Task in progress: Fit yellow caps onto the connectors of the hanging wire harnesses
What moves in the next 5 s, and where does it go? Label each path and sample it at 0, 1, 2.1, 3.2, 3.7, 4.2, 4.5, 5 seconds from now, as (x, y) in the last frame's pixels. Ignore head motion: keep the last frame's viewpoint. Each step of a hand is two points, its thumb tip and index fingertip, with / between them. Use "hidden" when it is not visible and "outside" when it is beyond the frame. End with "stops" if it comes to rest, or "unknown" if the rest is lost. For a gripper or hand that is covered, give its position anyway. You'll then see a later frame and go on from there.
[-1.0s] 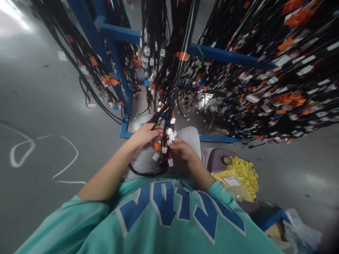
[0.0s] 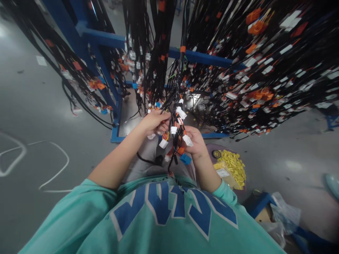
left hand: (173, 114)/(168, 119) (167, 148)/(170, 144) (169, 149)/(165, 141) (167, 136)/(166, 140) (168, 137)/(168, 141) (169, 137)/(168, 142) stops
right hand: (179, 126)/(182, 130) (172, 126)/(173, 125) (169, 127)/(177, 131) (182, 137)/(180, 128) (180, 142)/(176, 133) (180, 145)/(177, 142) (181, 146)/(177, 141) (184, 148)/(179, 143)

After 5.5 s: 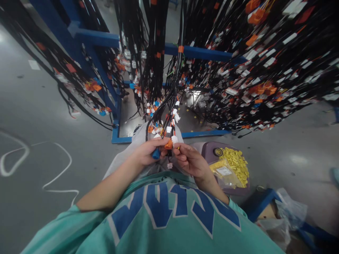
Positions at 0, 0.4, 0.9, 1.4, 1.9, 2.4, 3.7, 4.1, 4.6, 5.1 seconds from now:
left hand: (170, 141)/(169, 144) (171, 141)/(170, 145) (173, 141)/(173, 143) (175, 138)/(175, 144) (176, 142)/(180, 139) (177, 142)/(181, 138) (172, 139)/(178, 140) (168, 134)/(171, 146) (171, 132)/(175, 146) (173, 135)/(176, 144)
right hand: (182, 148)/(176, 147) (182, 151)/(180, 148) (182, 149)/(183, 147) (183, 149)/(184, 148) (185, 147)/(185, 147) (184, 145)/(184, 146) (191, 146)/(189, 138) (194, 148)/(190, 144) (193, 148)/(187, 151) (188, 149)/(184, 149)

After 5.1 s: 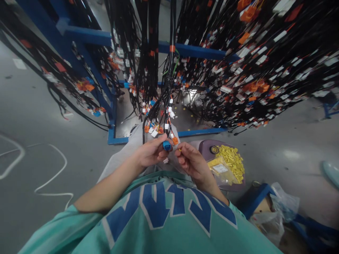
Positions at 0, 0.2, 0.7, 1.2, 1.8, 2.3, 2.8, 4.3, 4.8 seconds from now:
black wire harness with orange tape and colored connectors: (165, 114) (165, 114) (166, 114) (166, 114) (166, 114) (166, 114) (166, 114) (168, 114) (175, 113)
small yellow cap: (179, 150) (180, 149) (181, 148) (182, 146) (178, 142) hidden hidden hidden hidden
left hand: (168, 135)/(171, 144) (167, 136)/(171, 142) (166, 135)/(173, 141) (166, 137)/(173, 141) (170, 138)/(174, 142) (174, 140)/(175, 142) (178, 141)/(173, 147) (184, 165)/(180, 164) (172, 161)/(174, 154)
right hand: (182, 148)/(179, 148) (182, 148)/(180, 149) (184, 146)/(182, 148) (185, 145)/(182, 146) (179, 141)/(178, 145) (177, 143)/(179, 140) (181, 141)/(179, 140) (166, 132)/(169, 129) (177, 121)/(178, 122)

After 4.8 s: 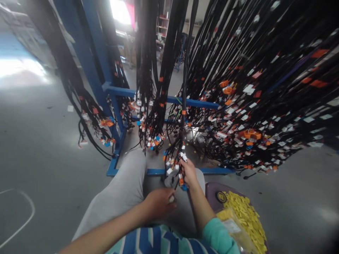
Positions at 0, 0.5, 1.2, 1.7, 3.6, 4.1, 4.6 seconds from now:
black wire harness with orange tape and colored connectors: (179, 152) (183, 139) (175, 154) (176, 180) hidden (273, 87) (273, 87)
left hand: (173, 207)/(176, 198) (161, 163)/(162, 160) (175, 151)/(170, 143) (183, 176)/(181, 175) unknown
right hand: (181, 160)/(182, 160) (185, 150)/(184, 149) (174, 172)/(174, 172) (217, 173)/(207, 169) unknown

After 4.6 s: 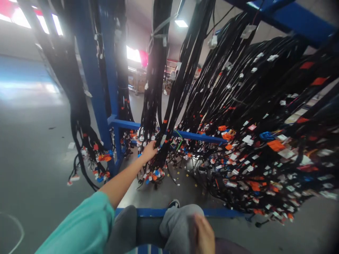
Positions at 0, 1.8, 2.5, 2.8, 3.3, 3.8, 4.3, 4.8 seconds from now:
black wire harness with orange tape and colored connectors: (160, 145) (164, 223) (172, 192) (172, 193) (170, 199) (170, 197) (167, 197) (168, 200)
left hand: (155, 150)/(157, 143) (160, 237)/(162, 228) outside outside/(154, 248) outside unknown
right hand: (198, 213)/(194, 213) outside (165, 224)/(163, 219) (167, 223)/(168, 223) unknown

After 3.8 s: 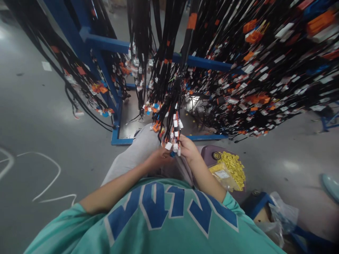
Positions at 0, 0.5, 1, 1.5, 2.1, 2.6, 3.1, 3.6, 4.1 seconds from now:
right hand: (173, 137)/(173, 134) (180, 133)/(180, 133) (195, 133)/(195, 135) (211, 131)/(211, 134) (193, 141)/(191, 139) (187, 147)/(187, 143) (187, 146)/(186, 145) (184, 147)/(182, 148) (184, 148)/(182, 150)

